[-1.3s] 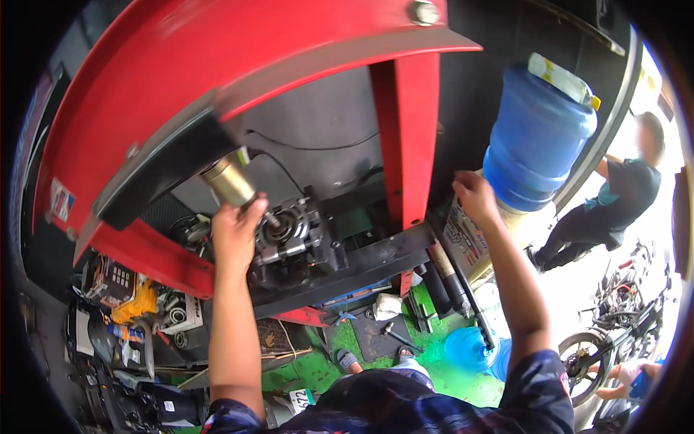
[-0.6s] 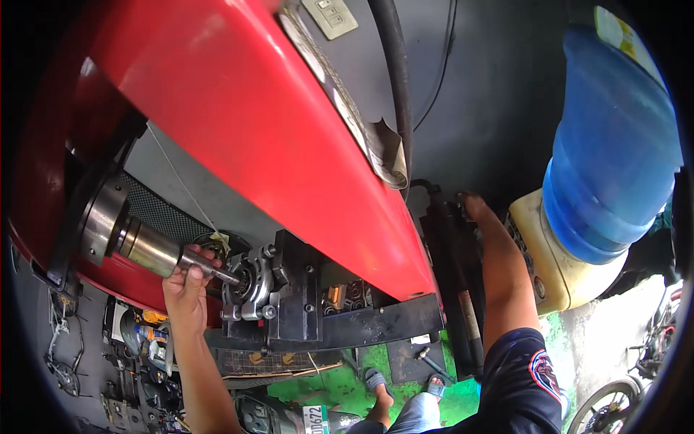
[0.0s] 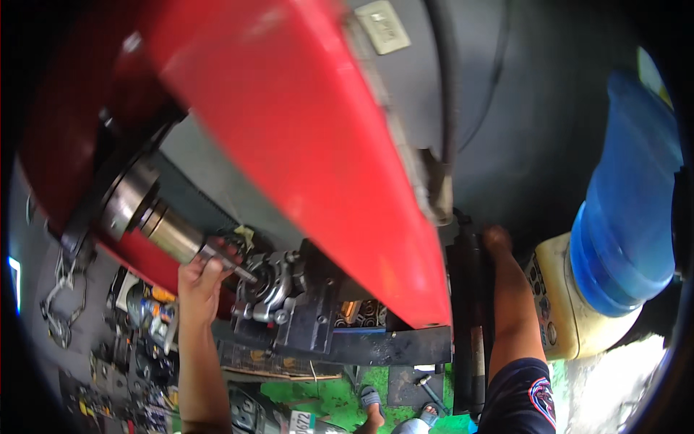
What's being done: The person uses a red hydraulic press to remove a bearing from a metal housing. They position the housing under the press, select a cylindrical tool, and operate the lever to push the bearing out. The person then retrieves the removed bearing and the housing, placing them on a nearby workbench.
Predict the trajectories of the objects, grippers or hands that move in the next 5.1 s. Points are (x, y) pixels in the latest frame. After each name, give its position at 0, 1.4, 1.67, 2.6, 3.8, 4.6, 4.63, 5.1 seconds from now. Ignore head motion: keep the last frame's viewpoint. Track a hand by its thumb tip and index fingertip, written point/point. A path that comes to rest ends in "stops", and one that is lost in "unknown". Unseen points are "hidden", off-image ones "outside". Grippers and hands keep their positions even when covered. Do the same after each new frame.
short steel cylindrical socket: (214, 255) (251, 244) (253, 241) (247, 243) (261, 321) (260, 326) (261, 327) (201, 317)
black press pump lever: hidden (578, 392) (493, 426) (493, 421) hidden hidden hidden hidden
silver bearing separator clamp: (274, 289) (274, 289) (274, 289) (274, 289) (293, 277) (292, 282) (292, 282) (260, 296)
steel crankshaft with connecting rod: (250, 278) (250, 278) (250, 278) (250, 278) (274, 264) (270, 269) (270, 268) (233, 284)
left hand: (217, 259)/(220, 240) (257, 243)/(259, 229) (258, 243)/(259, 231) (246, 245)/(246, 229) (265, 310)/(256, 313) (265, 314)/(257, 317) (265, 314)/(257, 317) (214, 315)/(212, 308)
right hand: (487, 226)/(490, 233) (605, 290)/(536, 349) (536, 357)/(495, 399) (495, 378)/(484, 392) (310, 229)/(321, 232) (307, 234)/(318, 243) (308, 234)/(318, 243) (309, 222)/(326, 205)

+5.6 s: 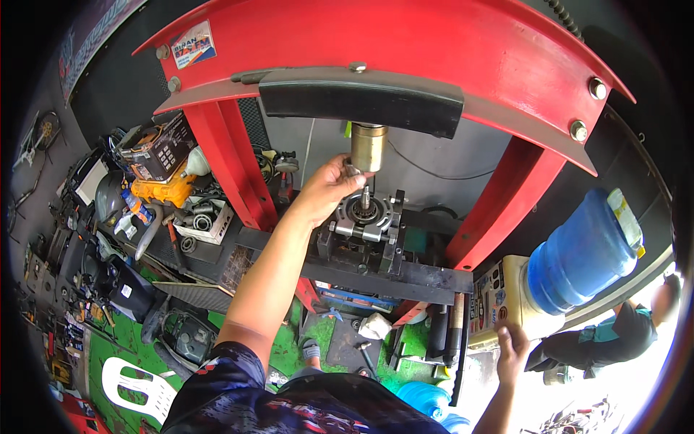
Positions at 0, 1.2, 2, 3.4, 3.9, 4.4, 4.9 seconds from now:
black press pump lever: (461, 363) (463, 365) (485, 355) (538, 286) (480, 363) (476, 361) (555, 267)
left hand: (363, 178)/(366, 158) (374, 184)/(375, 169) (373, 185)/(373, 168) (373, 181)/(371, 170) (377, 175)/(373, 169) (377, 176)/(373, 170) (372, 180)/(368, 168)
right hand: (501, 330)/(498, 327) (494, 326)/(463, 350) (513, 304)/(476, 335) (548, 246)/(510, 256) (506, 303)/(478, 330) (502, 301)/(473, 327) (549, 233)/(519, 238)

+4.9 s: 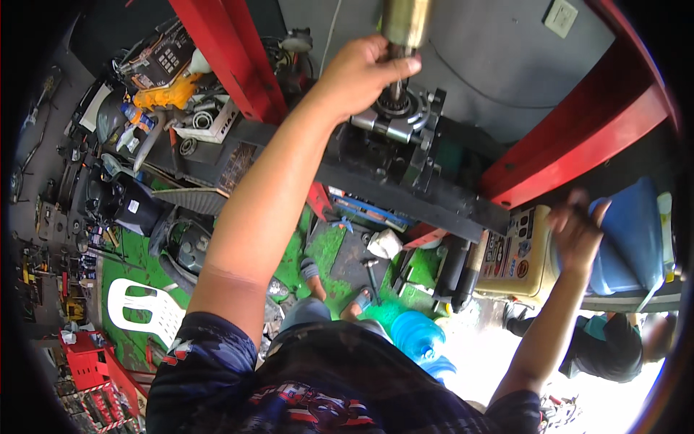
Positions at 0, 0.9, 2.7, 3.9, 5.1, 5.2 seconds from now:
short steel cylindrical socket: (402, 55) (405, 64) (375, 55) (371, 54) (400, 67) (401, 66)
black press pump lever: (602, 247) (501, 318) (489, 300) (524, 294) (611, 231) (596, 259)
left hand: (414, 66)/(409, 54) (418, 73)/(418, 59) (372, 60)/(379, 50) (364, 60)/(370, 47) (405, 77)/(404, 65) (402, 76)/(402, 64)
right hand: (601, 203)/(571, 194) (541, 260)/(506, 275) (509, 256)/(473, 269) (510, 243)/(502, 245) (593, 190)/(571, 194) (577, 209)/(559, 213)

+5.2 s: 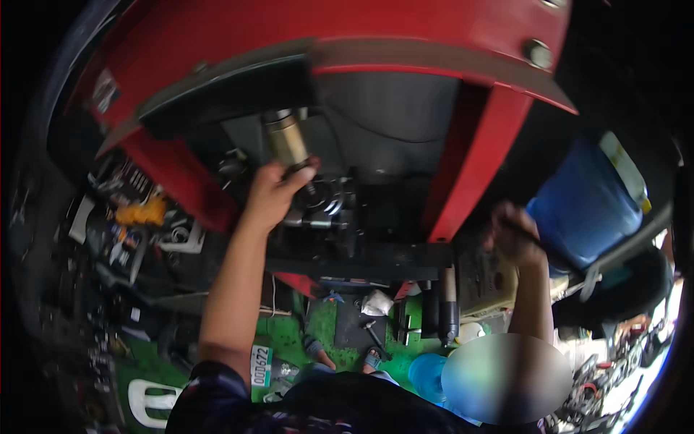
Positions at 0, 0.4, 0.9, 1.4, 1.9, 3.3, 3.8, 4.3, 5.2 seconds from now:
short steel cylindrical socket: (299, 169) (297, 173) (301, 170) (228, 207) (223, 237) stops
black press pump lever: (537, 243) (519, 287) (465, 334) (484, 332) (428, 329) stops
steel ball bearing: hidden (311, 199) (311, 199) (311, 199) (311, 199) (311, 199) (312, 194) (308, 184) (100, 285)
small dark gear: hidden hidden hidden (315, 195) (315, 195) (335, 168) (397, 256) (391, 264) (336, 296)
left hand: (306, 175)/(305, 162) (309, 174)/(308, 158) (313, 174)/(311, 158) (248, 211)/(243, 202) (239, 244)/(224, 233) (251, 302)/(242, 285) (306, 209)/(312, 181) (307, 202)/(309, 177) (101, 315)/(113, 260)
right hand: (507, 206)/(492, 220) (509, 231)/(484, 249) (460, 306)/(456, 304) (472, 301)/(471, 296) (413, 274)/(421, 254) (328, 183)/(346, 169) (387, 266)/(399, 245) (386, 279)/(398, 254) (330, 314)/(339, 284)

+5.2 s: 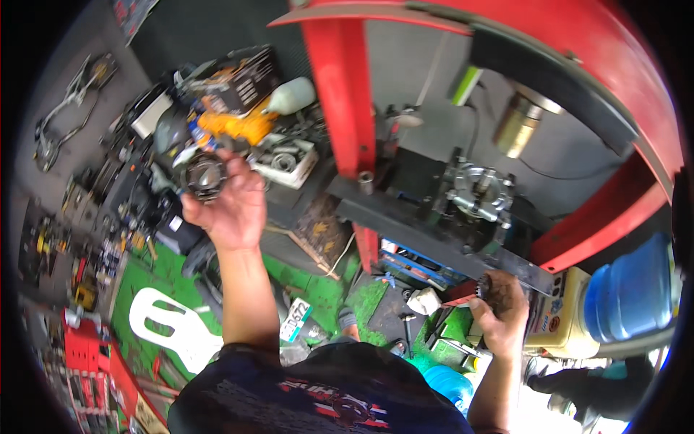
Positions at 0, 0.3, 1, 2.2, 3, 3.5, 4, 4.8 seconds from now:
steel ball bearing: (203, 176) (240, 230) (380, 278) (375, 285) (367, 280) (371, 278) (308, 240) (280, 196)
small dark gear: (484, 288) (451, 283) hidden hidden hidden hidden (389, 302) (342, 271)
left hand: (182, 214)/(232, 152) (188, 245)/(234, 193) (381, 297)/(390, 256) (375, 293)/(390, 282) (352, 286)/(382, 273) (366, 298)/(385, 271) (316, 253)/(310, 234) (268, 228)/(256, 213)
right hand: (471, 303)/(487, 277) (442, 299)/(451, 271) (402, 282)/(383, 281) (378, 335)/(381, 288) (368, 327)/(372, 284) (375, 328)/(379, 288) (377, 314)/(385, 288) (340, 279)/(339, 257)

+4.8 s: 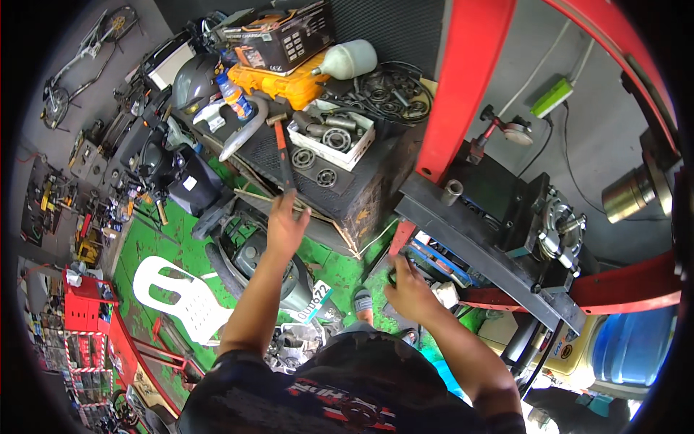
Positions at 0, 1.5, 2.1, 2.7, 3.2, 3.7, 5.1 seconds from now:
silver bearing separator clamp: (563, 234) (563, 234) (547, 224) (580, 221) (593, 287) (560, 341) (550, 215)
steel crankshaft with connecting rod: (570, 226) (570, 226) (570, 226) (570, 226) (551, 222) (546, 222) (422, 269)
left hand: (308, 212)/(295, 193) (428, 255)/(439, 228) (547, 202)/(522, 196) (583, 195)/(583, 202) (548, 250)/(550, 203) (529, 248)/(553, 203) (420, 316)/(406, 196)
right hand: (391, 286)/(393, 260) (527, 283)/(547, 271) (566, 228)/(581, 223) (595, 225)/(596, 212) (603, 301)/(609, 281) (570, 350)/(584, 325) (570, 218)/(585, 203)

